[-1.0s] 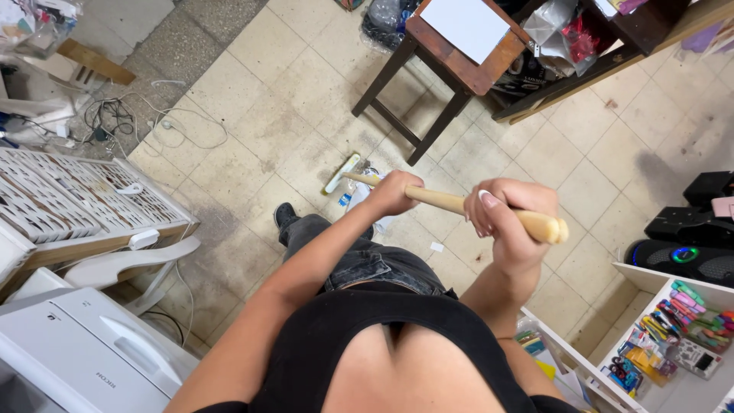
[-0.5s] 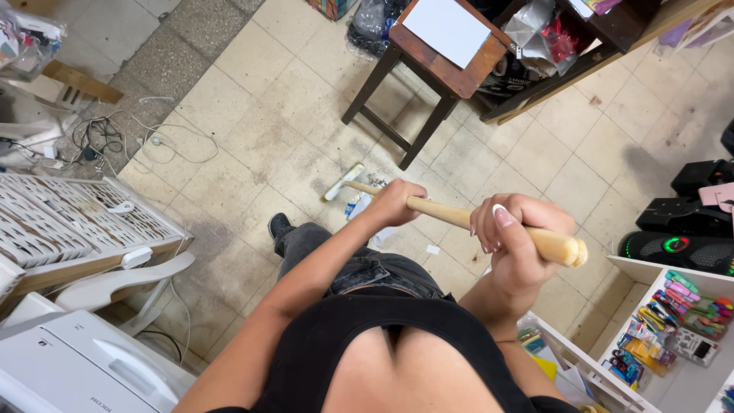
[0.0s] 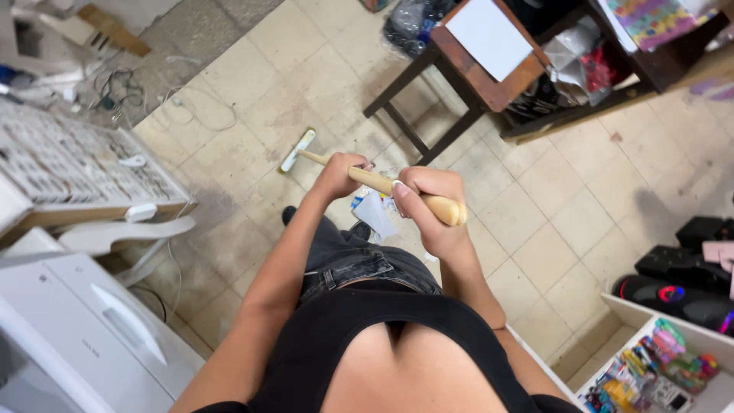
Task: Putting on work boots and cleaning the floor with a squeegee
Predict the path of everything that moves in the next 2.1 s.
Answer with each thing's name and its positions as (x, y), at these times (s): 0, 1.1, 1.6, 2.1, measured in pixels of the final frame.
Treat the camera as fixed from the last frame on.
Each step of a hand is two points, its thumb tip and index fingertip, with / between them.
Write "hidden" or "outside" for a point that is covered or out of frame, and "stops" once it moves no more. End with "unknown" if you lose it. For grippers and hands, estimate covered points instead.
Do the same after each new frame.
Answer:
floor squeegee with wooden handle: (369, 179) (184, 178) (120, 130) outside
left hand: (368, 172)/(368, 175) (219, 163)/(224, 173) (173, 131)/(181, 137) (141, 11)/(151, 20)
right hand: (394, 183)/(417, 223) (64, 176)/(140, 189) outside/(34, 98) outside

